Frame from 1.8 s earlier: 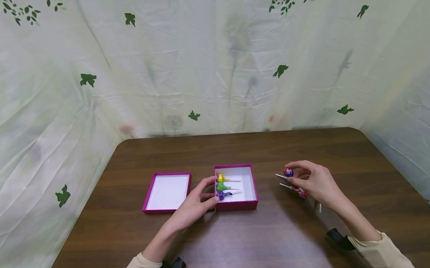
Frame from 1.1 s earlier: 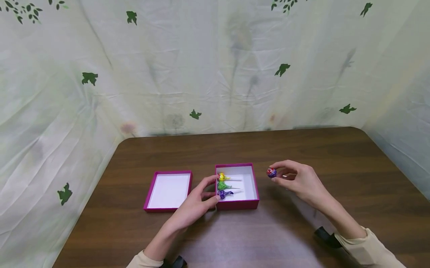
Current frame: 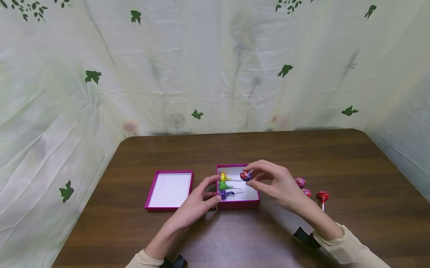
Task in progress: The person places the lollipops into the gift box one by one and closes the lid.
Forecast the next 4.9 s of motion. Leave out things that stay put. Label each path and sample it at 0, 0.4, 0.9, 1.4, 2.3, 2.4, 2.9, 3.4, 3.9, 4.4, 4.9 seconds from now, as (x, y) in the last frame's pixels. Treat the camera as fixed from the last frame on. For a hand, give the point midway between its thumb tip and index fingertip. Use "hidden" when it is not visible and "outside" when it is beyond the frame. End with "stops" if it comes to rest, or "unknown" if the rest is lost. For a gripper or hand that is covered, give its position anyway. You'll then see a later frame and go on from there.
purple lollipop: (247, 176) (236, 180) (228, 190) (225, 197) stops
right hand: (239, 178) (229, 183) (222, 192) (223, 196) (224, 198) (224, 198) (222, 198) (232, 177) (264, 174) (282, 180) (286, 183)

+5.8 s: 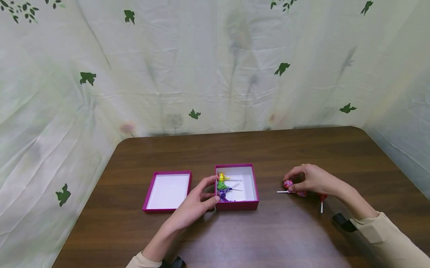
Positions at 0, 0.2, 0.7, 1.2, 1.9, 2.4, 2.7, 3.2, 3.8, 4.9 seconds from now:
pink lollipop: (289, 185) (288, 184) (287, 180) (283, 178) (274, 174) (262, 169) (255, 168) (240, 170) (228, 175) (227, 180)
right hand: (280, 186) (279, 185) (277, 182) (274, 181) (266, 176) (256, 171) (248, 170) (232, 171) (221, 177) (220, 182)

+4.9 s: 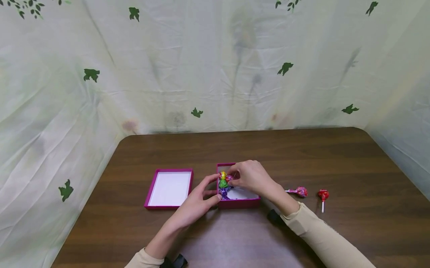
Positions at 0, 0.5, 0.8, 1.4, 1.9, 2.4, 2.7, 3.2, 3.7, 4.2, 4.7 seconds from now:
pink lollipop: (301, 191) (301, 191) (301, 191) (301, 191) (301, 191) (301, 191) (299, 191) (297, 189) (295, 192) (291, 191) (288, 189)
right hand: (222, 180) (223, 181) (225, 181) (225, 177) (239, 174) (267, 182) (276, 189) (278, 193) (284, 193) (280, 192) (279, 191)

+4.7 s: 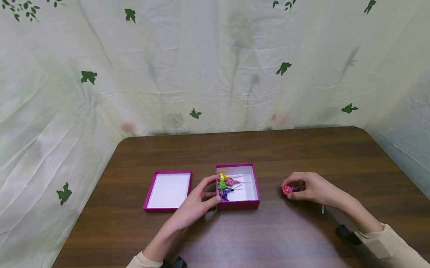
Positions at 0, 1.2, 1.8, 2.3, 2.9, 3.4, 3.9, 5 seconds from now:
pink lollipop: (288, 191) (281, 180) (275, 173) (265, 170) (243, 177) (232, 181) (228, 183) (227, 185)
right hand: (278, 192) (273, 184) (267, 176) (258, 173) (236, 179) (226, 186) (221, 186) (221, 188)

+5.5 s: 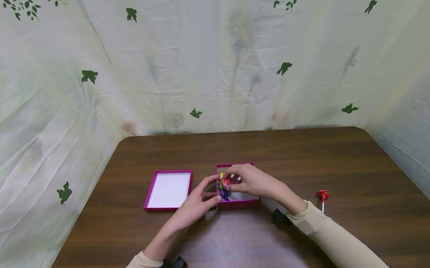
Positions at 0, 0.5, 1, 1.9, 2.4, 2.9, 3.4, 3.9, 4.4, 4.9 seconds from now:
pink lollipop: (226, 182) (225, 184) (226, 185) (232, 190) stops
right hand: (219, 186) (218, 187) (219, 189) (228, 191) (229, 190) (229, 190) (227, 186) (230, 179) (254, 175) (284, 175)

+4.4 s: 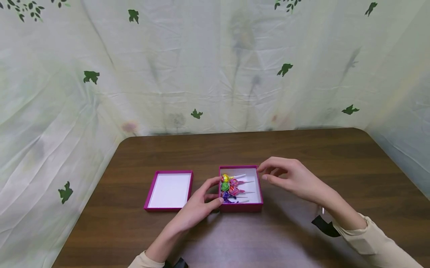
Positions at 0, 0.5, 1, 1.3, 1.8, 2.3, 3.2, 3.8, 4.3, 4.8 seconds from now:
red lollipop: (324, 197) (324, 197) (324, 197) (324, 197) (324, 194) (319, 193) (308, 191) (295, 182) (282, 178) (268, 181)
right hand: (255, 175) (284, 176) (303, 183) (311, 187) (313, 193) (310, 195) (298, 193) (287, 185) (275, 181) (260, 184)

